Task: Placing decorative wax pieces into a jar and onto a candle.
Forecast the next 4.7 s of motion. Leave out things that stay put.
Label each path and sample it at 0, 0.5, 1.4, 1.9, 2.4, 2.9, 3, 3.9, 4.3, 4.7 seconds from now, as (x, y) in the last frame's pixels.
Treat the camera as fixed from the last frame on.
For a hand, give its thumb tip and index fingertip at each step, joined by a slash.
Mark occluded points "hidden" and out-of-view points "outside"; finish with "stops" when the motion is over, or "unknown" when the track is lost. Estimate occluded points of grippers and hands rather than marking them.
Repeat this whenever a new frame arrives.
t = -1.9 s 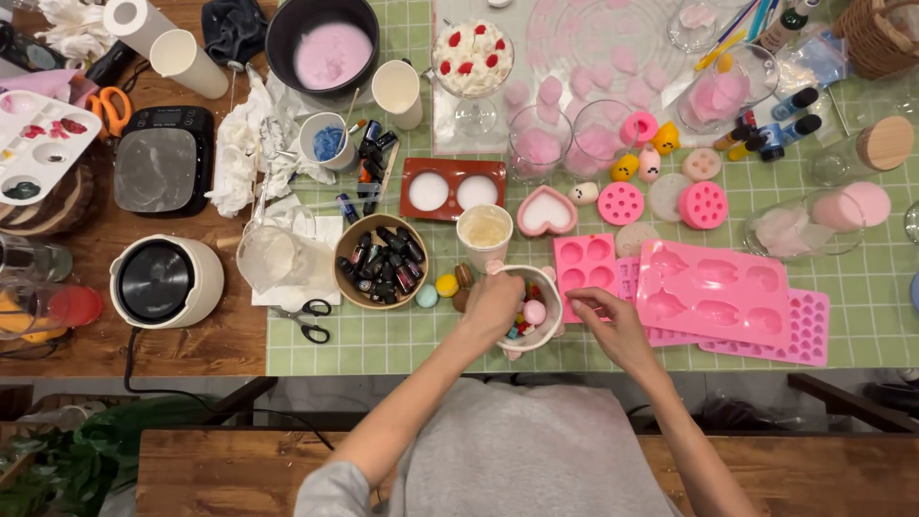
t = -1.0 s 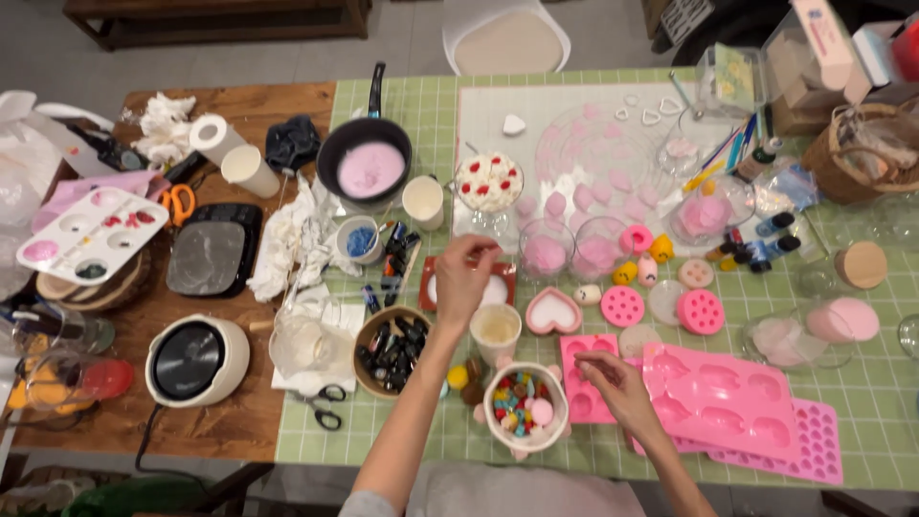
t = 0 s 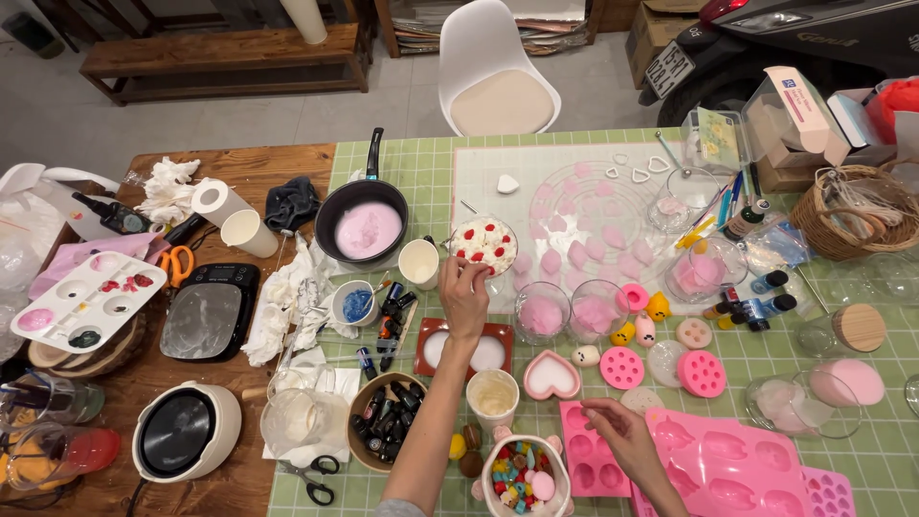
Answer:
small red wax heart: (477, 257) (487, 265) (496, 264) stops
pink wax macaron: (543, 485) (543, 485) (543, 485) (538, 466) (517, 436) (515, 460) stops
left hand: (485, 272)/(484, 267) (490, 269)/(485, 267) (488, 428)/(486, 442) (535, 475)/(540, 456) (518, 461)/(525, 451) (522, 478)/(531, 455) (519, 448)/(524, 442) (527, 469)/(532, 454) (525, 471)/(534, 449) (504, 483)/(517, 460)
right hand: (593, 415)/(583, 404) (591, 413)/(581, 402) (593, 431)/(583, 423) (593, 437)/(583, 430) (594, 439)/(584, 430) (597, 438)/(588, 428) (596, 437)/(586, 425) (592, 427)/(583, 417) stops

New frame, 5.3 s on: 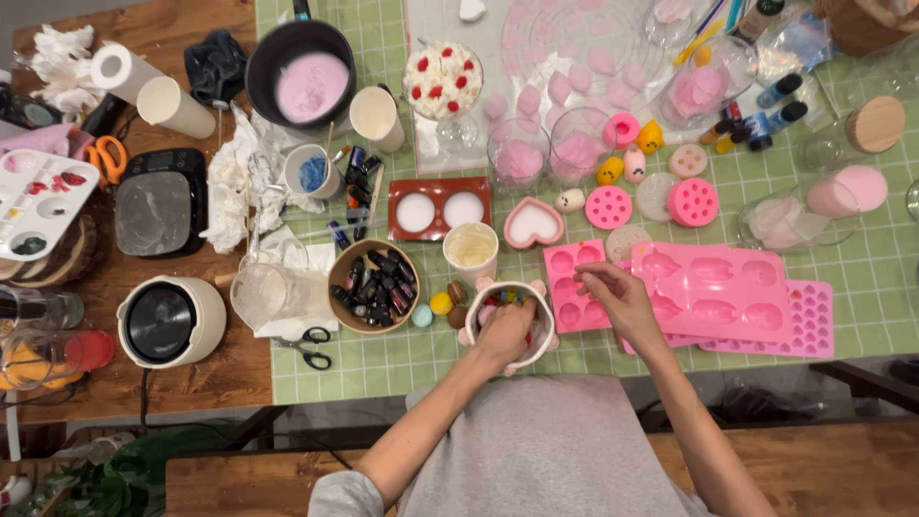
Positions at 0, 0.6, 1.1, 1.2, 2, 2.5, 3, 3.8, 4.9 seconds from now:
small red wax heart: hidden (450, 184) (426, 43) (428, 43) (437, 53) (428, 59) stops
left hand: (522, 334)/(531, 306) (451, 187)/(444, 173) (437, 62)/(434, 42) (437, 66)/(435, 45) (438, 65)/(437, 46) (435, 62)/(437, 39) (427, 49)/(428, 23) (366, 288)/(371, 278) (395, 287)/(401, 280)
right hand: (587, 279)/(576, 270) (579, 271)/(568, 261) (578, 253)/(567, 246) (579, 253)/(569, 246) (579, 255)/(569, 247) (582, 254)/(571, 247) (583, 254)/(573, 247) (549, 290)/(549, 273) (518, 331)/(517, 318)

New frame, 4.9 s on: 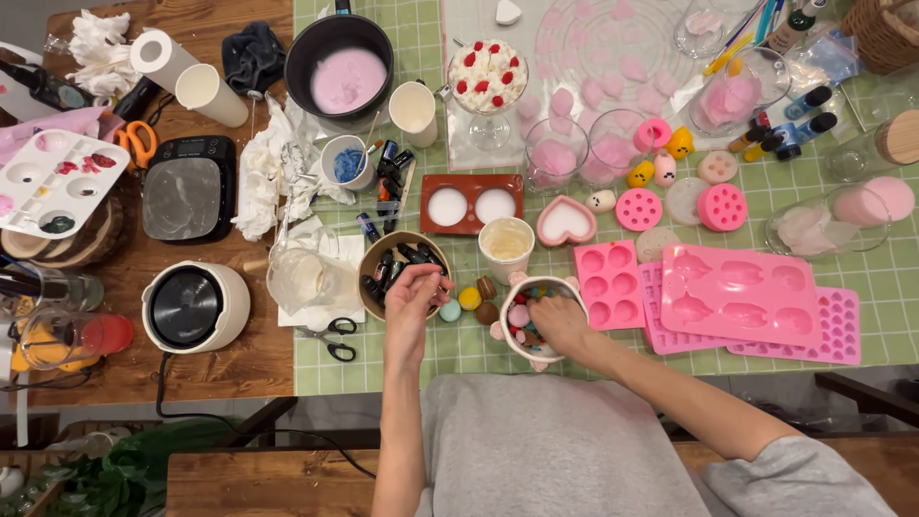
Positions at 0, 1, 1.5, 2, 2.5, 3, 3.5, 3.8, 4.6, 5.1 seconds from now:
small red wax heart: hidden (553, 237) (509, 164) (473, 85) (474, 86) (476, 88) stops
left hand: (434, 276)/(440, 270) (544, 243)/(549, 229) (504, 175)/(506, 163) (472, 93)/(470, 87) (474, 94)/(471, 88) (477, 89)/(476, 83) (475, 86)/(471, 81) (470, 76)/(466, 73) (400, 289)/(405, 275) (392, 302)/(399, 289)
right hand: (544, 328)/(543, 315) (561, 238)/(544, 243) (549, 194)/(536, 192) (598, 214)/(583, 210) (603, 212)/(587, 208) (610, 216)/(596, 210) (612, 221)/(597, 214) (623, 226)/(607, 221) (533, 337)/(522, 325) (536, 334)/(526, 313)

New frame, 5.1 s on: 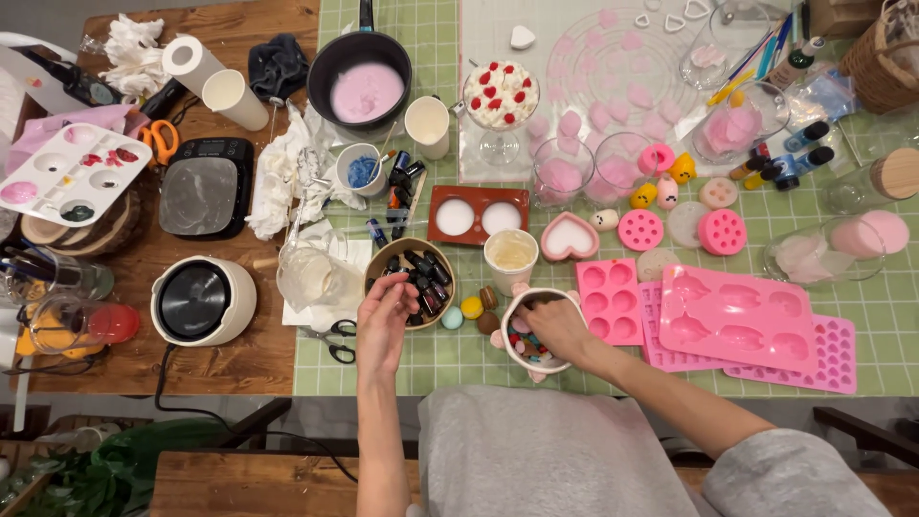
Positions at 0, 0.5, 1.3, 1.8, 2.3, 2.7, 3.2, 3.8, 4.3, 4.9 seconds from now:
small red wax heart: hidden hidden (543, 238) (546, 203) (539, 172) (546, 96) (537, 100) (534, 104) (535, 103) (527, 94)
left hand: (398, 287)/(406, 275) (416, 285)/(426, 275) (532, 245)/(536, 237) (539, 213)/(540, 205) (531, 182)/(533, 177) (511, 154)/(513, 153) (499, 170)/(505, 170) (501, 176)/(505, 174) (497, 173)/(501, 174) (435, 223)/(439, 217)
right hand: (534, 332)/(526, 312) (538, 331)/(540, 327) (548, 251)/(546, 223) (545, 219)/(553, 205) (544, 191)/(538, 169) (556, 102)/(550, 98) (541, 104)/(536, 102) (537, 105)/(537, 104) (543, 100)/(542, 99) (553, 220)/(541, 216)

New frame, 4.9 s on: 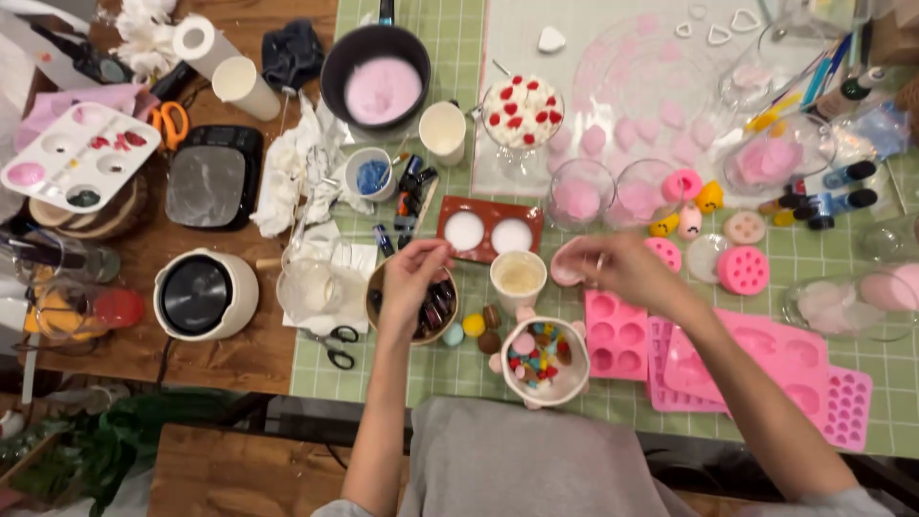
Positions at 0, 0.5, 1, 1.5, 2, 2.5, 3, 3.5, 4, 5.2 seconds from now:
small red wax heart: hidden hidden hidden (529, 265) (510, 137) (509, 150) stops
left hand: (442, 252)/(447, 244) (428, 287)/(435, 283) (447, 303)/(453, 296) (518, 251)/(520, 245) (505, 147)/(498, 143) (504, 151)/(500, 145) (505, 150)/(500, 149) (500, 147)/(497, 144) (420, 288)/(426, 279) (425, 303)/(430, 295)
right hand: (569, 268)/(555, 260) (547, 379)/(554, 371) (556, 385)/(566, 375) (527, 268)/(531, 247) (553, 248)/(561, 211) (558, 248)/(564, 213) (560, 248)/(565, 213) (571, 256)/(575, 223) (592, 327)/(591, 300) (547, 348)/(546, 342)

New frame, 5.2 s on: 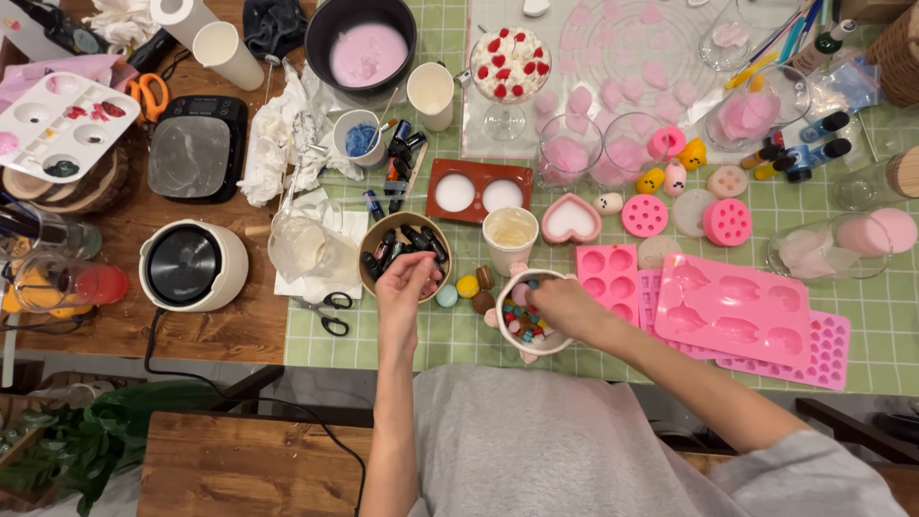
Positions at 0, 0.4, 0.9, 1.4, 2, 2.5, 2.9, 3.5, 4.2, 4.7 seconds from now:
small red wax heart: hidden (530, 250) (529, 251) (536, 243) (548, 227) (541, 223) (486, 138) (486, 74) stops
left hand: (428, 262)/(433, 255) (529, 261)/(530, 246) (523, 256)/(524, 246) (534, 252)/(534, 235) (539, 236)/(540, 228) (537, 232)/(534, 221) (483, 145)/(483, 135) (484, 76)/(480, 67) stops
right hand: (548, 308)/(547, 303) (543, 258)/(533, 253) (543, 254)/(531, 250) (552, 244)/(536, 246) (557, 240)/(559, 230) (551, 236)/(549, 218) (552, 223)/(551, 210) (595, 227)/(591, 215) stops

